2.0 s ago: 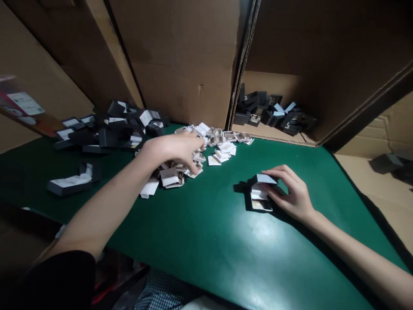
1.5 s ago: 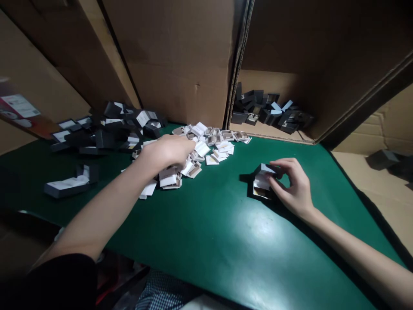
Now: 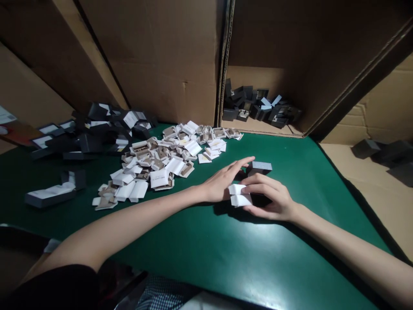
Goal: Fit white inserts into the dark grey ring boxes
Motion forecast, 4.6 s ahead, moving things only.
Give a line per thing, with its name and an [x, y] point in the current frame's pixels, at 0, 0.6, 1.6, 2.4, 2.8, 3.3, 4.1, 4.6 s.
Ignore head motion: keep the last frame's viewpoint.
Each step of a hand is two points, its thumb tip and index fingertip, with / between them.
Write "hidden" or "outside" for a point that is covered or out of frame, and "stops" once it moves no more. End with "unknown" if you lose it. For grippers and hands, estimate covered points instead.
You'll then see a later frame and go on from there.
dark grey ring box: [259, 173] [259, 173] [253, 183] [255, 170] [250, 171] [245, 171] [249, 165] [247, 167]
white folded box insert: [239, 195] [239, 201] [259, 177] [250, 193] [243, 189] [248, 179] [242, 173] [240, 173]
left hand: [249, 197]/[256, 158] [244, 177]/[249, 159] [247, 182]/[244, 178] [242, 187]/[254, 159] [244, 194]/[254, 156] [245, 191]/[247, 153] [243, 176]/[247, 154] [242, 177]/[238, 173]
right hand: [246, 207]/[243, 194] [247, 213]/[240, 201] [271, 177]/[259, 172] [256, 195]/[249, 189] [254, 196]/[245, 186] [249, 188]/[248, 176] [254, 179]/[245, 174] [250, 178]/[246, 175]

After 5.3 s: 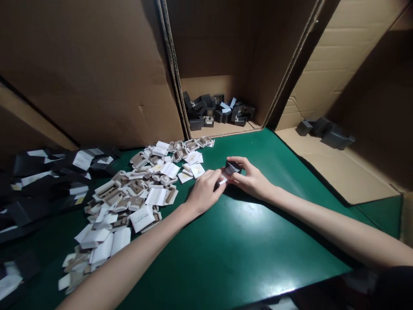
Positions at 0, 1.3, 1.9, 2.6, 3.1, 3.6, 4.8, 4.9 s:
dark grey ring box: [230, 171] [230, 172] [227, 170] [228, 172] [229, 170] [231, 174] [240, 190] [240, 190]
white folded box insert: [224, 179] [229, 178] [231, 180] [229, 178] [231, 180] [233, 182] [240, 193] [239, 193]
white flat lid insert: hidden hidden [198, 170] [201, 169] [234, 177] [240, 182] [236, 179] [236, 180]
left hand: [224, 182]/[225, 182] [226, 187]/[225, 189] [229, 193]/[235, 186] [199, 174]/[201, 174] [226, 186]/[230, 179] [228, 196]/[228, 163] [237, 205]/[231, 171] [237, 205]/[231, 171]
right hand: [232, 178]/[227, 173] [236, 189]/[233, 186] [238, 187]/[238, 187] [240, 186]/[236, 186] [243, 188]/[236, 187] [247, 179]/[246, 187] [244, 183]/[237, 184] [245, 184]/[239, 184]

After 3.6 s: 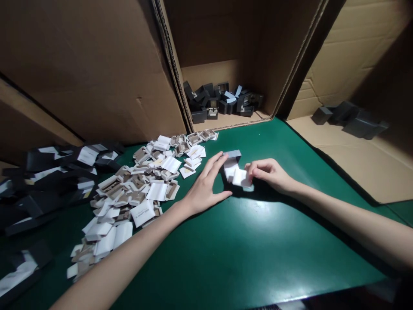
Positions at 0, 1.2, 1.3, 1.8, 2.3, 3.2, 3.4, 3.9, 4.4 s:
dark grey ring box: [234, 168] [243, 186] [243, 186] [240, 182] [241, 182] [241, 185] stops
white folded box insert: [236, 177] [243, 189] [243, 189] [242, 186] [243, 187] [243, 189] stops
left hand: [231, 191]/[230, 156] [240, 201]/[234, 165] [240, 201]/[234, 165] [237, 195]/[232, 164] [239, 197]/[234, 164] [240, 201]/[235, 165] stops
right hand: [251, 173]/[250, 182] [248, 178]/[241, 180] [249, 179]/[243, 180] [248, 177]/[248, 175] [246, 182]/[249, 181] [245, 180]/[253, 181] [244, 179]/[249, 180] [243, 181]/[249, 185] [247, 188]/[240, 185]

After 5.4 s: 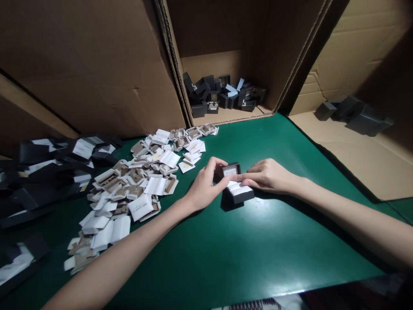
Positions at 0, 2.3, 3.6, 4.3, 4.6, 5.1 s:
dark grey ring box: [236, 185] [40, 150] hidden hidden hidden hidden
bunch of white inserts: hidden hidden [196, 167] [210, 171] [209, 169] [199, 167]
left hand: [229, 177]/[227, 168] [41, 150]/[22, 135] [177, 177]/[189, 159] [202, 179]/[204, 167] [188, 170]/[193, 161] [231, 194]/[235, 181]
right hand: [244, 185]/[233, 178] [243, 192]/[232, 194] [243, 188]/[233, 189] [244, 187]/[228, 183] [242, 189]/[226, 187] [304, 120]/[326, 105]

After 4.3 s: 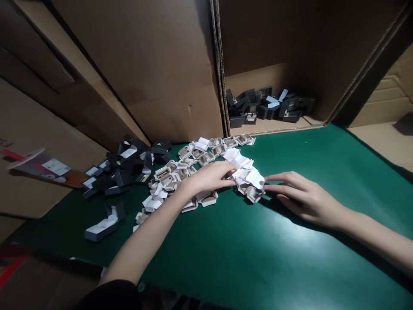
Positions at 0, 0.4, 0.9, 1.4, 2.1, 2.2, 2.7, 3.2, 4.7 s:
bunch of white inserts: [246, 177] [245, 175] [236, 171] [239, 162] stops
dark grey ring box: hidden hidden hidden hidden [325, 148] [321, 151] [334, 119] [284, 174] [272, 173]
dark grey ring box: hidden hidden hidden hidden [298, 149] [290, 151] [299, 137] stops
dark grey ring box: hidden [402, 122] [402, 122] hidden hidden hidden hidden [345, 122] [345, 122]
left hand: [237, 183]/[240, 173] [225, 172]/[230, 165] [266, 204]/[271, 191] [264, 200]/[268, 191] [261, 198]/[269, 190] [260, 198]/[269, 189] [261, 197]/[267, 190] [257, 196]/[262, 192] [253, 186]/[274, 175]
right hand: [282, 199]/[264, 191] [280, 201]/[262, 194] [376, 131]/outside unknown

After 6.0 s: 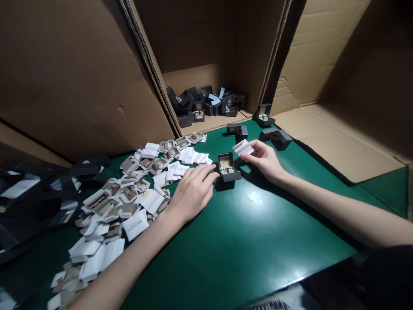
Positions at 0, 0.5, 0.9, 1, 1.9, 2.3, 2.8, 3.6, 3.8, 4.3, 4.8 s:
white box insert: [243, 149] [237, 156] [236, 160] [241, 164] [231, 177] [230, 174] stops
left hand: [211, 185]/[220, 177] [218, 196]/[235, 183] [219, 196]/[231, 191] [218, 197]/[228, 193] [218, 196]/[223, 196] [219, 196]/[224, 196] [218, 196]/[223, 196] [217, 196]/[224, 196] [218, 197]/[223, 197] [219, 197]/[231, 188] [220, 196]/[230, 186]
right hand: [241, 155]/[246, 150] [240, 156]/[241, 153] [241, 159]/[241, 158] [243, 162]/[237, 164] [240, 173]/[228, 173] [239, 166]/[240, 167] [234, 173]/[237, 173] [233, 175]/[230, 172] [234, 172]/[228, 169] [232, 171]/[230, 175] [232, 170]/[231, 172]

